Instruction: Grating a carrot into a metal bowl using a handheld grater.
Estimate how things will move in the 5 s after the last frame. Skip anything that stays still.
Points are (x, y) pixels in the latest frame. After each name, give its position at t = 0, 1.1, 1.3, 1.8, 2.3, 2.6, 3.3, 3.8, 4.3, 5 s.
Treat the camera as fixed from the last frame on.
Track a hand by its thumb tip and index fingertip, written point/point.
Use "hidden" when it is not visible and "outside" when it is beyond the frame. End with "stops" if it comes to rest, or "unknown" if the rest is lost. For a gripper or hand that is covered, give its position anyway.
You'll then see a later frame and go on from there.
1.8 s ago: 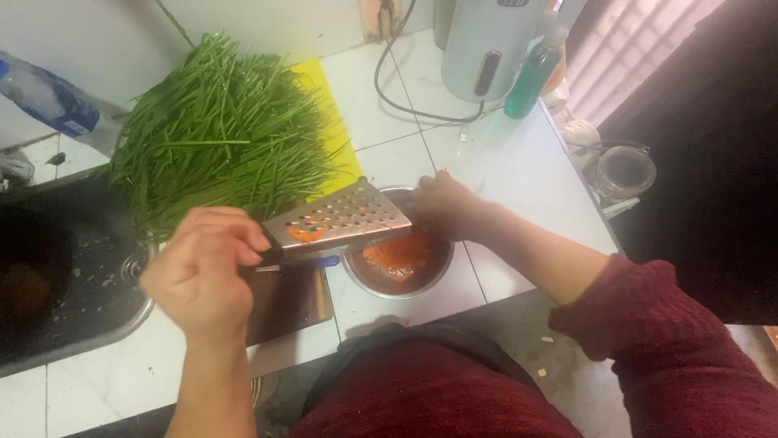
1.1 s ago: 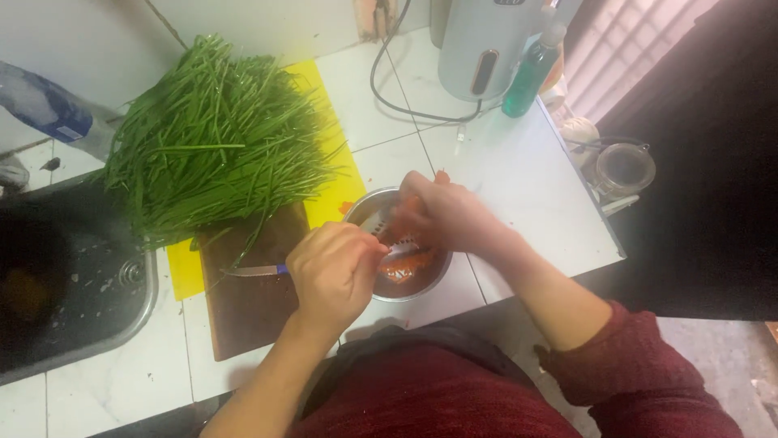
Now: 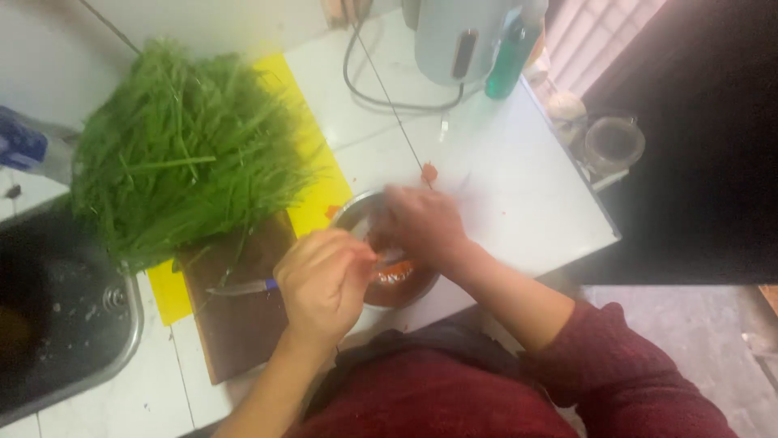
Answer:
metal box grater with black handle: (371, 242) (373, 247) (369, 242) (371, 249) (378, 245) (373, 246) (375, 254) (370, 251) (370, 241) (370, 259)
left hand: (369, 255)/(367, 259) (361, 229)/(354, 251) (361, 228)/(352, 249) (352, 230)/(355, 245) (359, 237)/(357, 252) (356, 239)/(356, 257) (349, 242)/(351, 255) (362, 242)/(357, 254) (354, 248)/(354, 261) (351, 255)/(351, 270)
right hand: (386, 209)/(400, 212) (386, 206)/(401, 209) (388, 204)/(400, 209) (388, 208)/(401, 208) (384, 202)/(402, 199) (388, 200)/(399, 203) (389, 227)/(404, 222) (384, 210)/(398, 211) (406, 206)/(416, 208) (375, 218)/(391, 215)

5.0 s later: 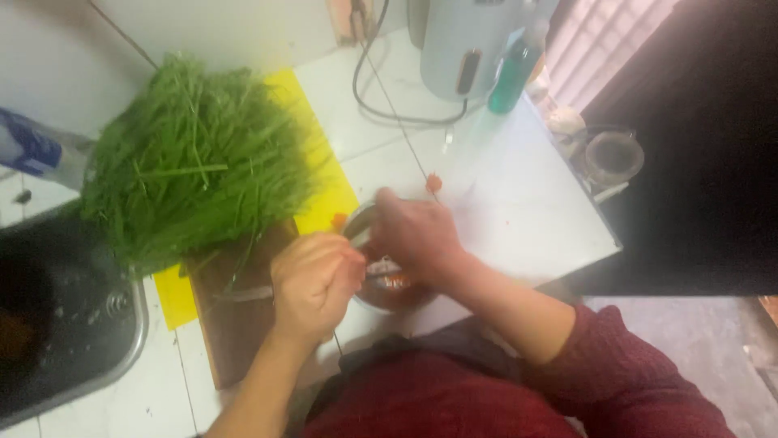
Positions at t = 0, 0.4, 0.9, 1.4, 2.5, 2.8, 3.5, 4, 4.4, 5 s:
metal box grater with black handle: (372, 254) (370, 247) (355, 243) (370, 246) (363, 244) (362, 244) (371, 250) (366, 256) (361, 243) (367, 242)
carrot piece: hidden hidden hidden hidden hidden hidden (386, 240) (383, 253) (375, 241) (360, 221)
left hand: (353, 250)/(353, 266) (348, 247)/(344, 270) (348, 246)/(347, 265) (346, 236)/(345, 257) (348, 233)/(346, 256) (357, 237)/(347, 253) (359, 244)/(356, 251) (350, 242)/(350, 248) (348, 241)/(347, 249) (350, 246)/(353, 260)

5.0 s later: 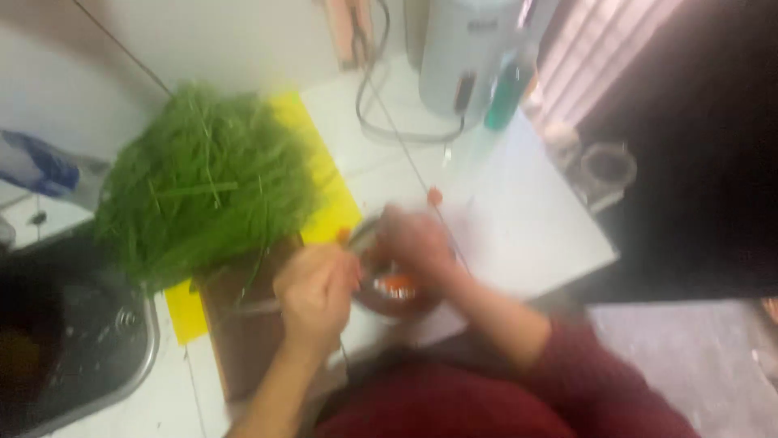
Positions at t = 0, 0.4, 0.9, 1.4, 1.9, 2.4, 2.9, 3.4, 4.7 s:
metal box grater with black handle: (368, 254) (369, 260) (366, 258) (369, 255) (357, 245) (362, 251) (370, 252) (377, 248) (277, 242)
carrot piece: (362, 235) (351, 220) hidden hidden hidden hidden hidden (415, 184) hidden
left hand: (352, 258)/(355, 272) (360, 245)/(355, 272) (357, 242)/(354, 266) (348, 248)/(351, 269) (333, 247)/(341, 267) (344, 239)/(346, 263) (348, 242)/(351, 264) (356, 247)/(349, 275) (34, 250)/(107, 286)
right hand: (386, 237)/(398, 227) (353, 215)/(374, 213) (374, 217)/(385, 216) (386, 223)/(399, 218) (381, 236)/(389, 230) (378, 227)/(390, 224) (386, 230)/(395, 224) (417, 159)/(424, 168) (403, 217)/(400, 222)

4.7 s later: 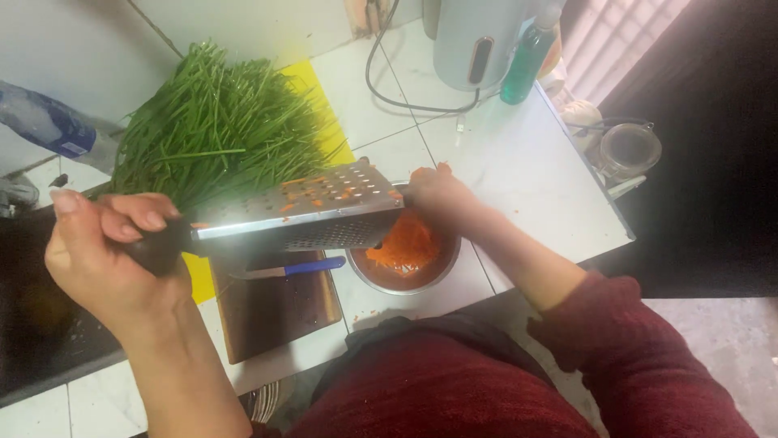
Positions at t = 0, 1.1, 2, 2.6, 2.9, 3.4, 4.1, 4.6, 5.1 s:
metal box grater with black handle: (289, 217) (300, 213) (372, 230) (361, 232) (371, 236) (379, 234) (387, 239) (377, 237) (383, 240)
carrot piece: hidden hidden (413, 207) (402, 214) (408, 203) (413, 205) (411, 228) (388, 239) (398, 245)
left hand: (58, 208)/(125, 248) (141, 208)/(194, 248) (345, 205)/(348, 228) (321, 207)/(329, 230) (332, 214)/(339, 234) (352, 211)/(350, 238) (368, 220)/(363, 240) (375, 228)/(370, 236) (376, 231)/(372, 240)
right hand: (416, 202)/(413, 207) (412, 207)/(420, 192) (425, 191)/(417, 182) (405, 231)/(396, 200) (404, 218)/(403, 196) (400, 210)/(412, 197) (411, 201)/(426, 205) (390, 207)/(405, 206) (393, 228)/(415, 202)

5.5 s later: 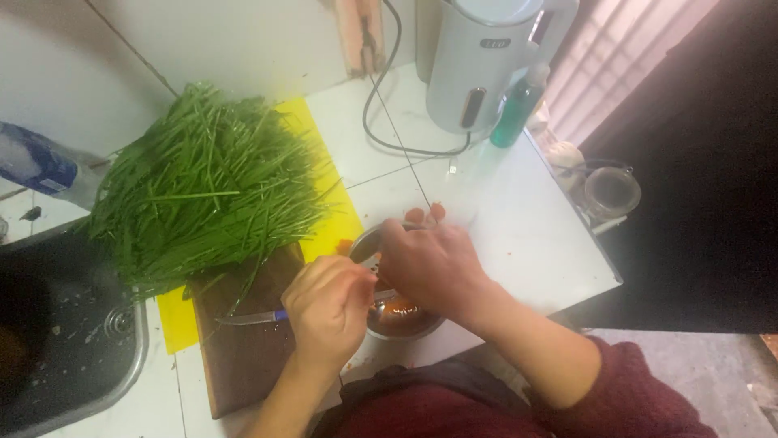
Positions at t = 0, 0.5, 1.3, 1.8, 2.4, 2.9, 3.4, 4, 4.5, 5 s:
metal box grater with black handle: (376, 273) (381, 270) (405, 266) (399, 269) (396, 267) (388, 267) (387, 269) (389, 275) (378, 263) (389, 266)
left hand: (367, 270)/(365, 277) (359, 265)/(357, 279) (406, 253)/(394, 267) (385, 256)/(383, 271) (387, 250)/(374, 278) (370, 249)/(366, 275) (374, 254)/(367, 277) (366, 253)/(360, 275) (369, 244)/(359, 263) (373, 245)/(364, 270)
right hand: (389, 249)/(403, 242) (408, 245)/(422, 242) (399, 243)/(423, 231) (400, 238)/(419, 225) (394, 223)/(406, 219) (404, 227)/(415, 233) (397, 240)/(406, 241) (400, 243)/(413, 231) (393, 238)/(402, 239) (403, 231)/(419, 227)

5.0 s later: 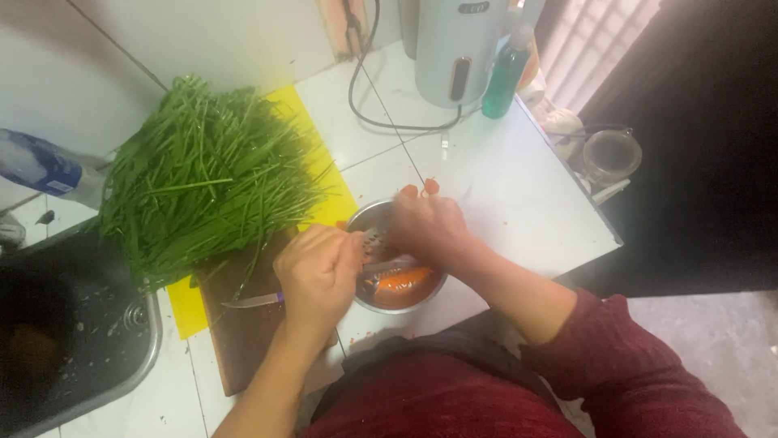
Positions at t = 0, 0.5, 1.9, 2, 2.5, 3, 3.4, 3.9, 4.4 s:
left hand: (357, 232)/(351, 257) (365, 228)/(356, 252) (355, 237)/(346, 263) (347, 238)/(345, 267) (350, 236)/(343, 265) (342, 240)/(342, 260) (356, 245)/(352, 263) (347, 242)/(345, 268) (339, 241)/(341, 266)
right hand: (395, 219)/(410, 214) (383, 223)/(395, 223) (371, 241)/(384, 213) (400, 218)/(414, 202) (380, 203)/(391, 200) (395, 223)/(406, 216) (379, 225)/(389, 224) (404, 217)/(411, 219) (397, 243)/(403, 239)

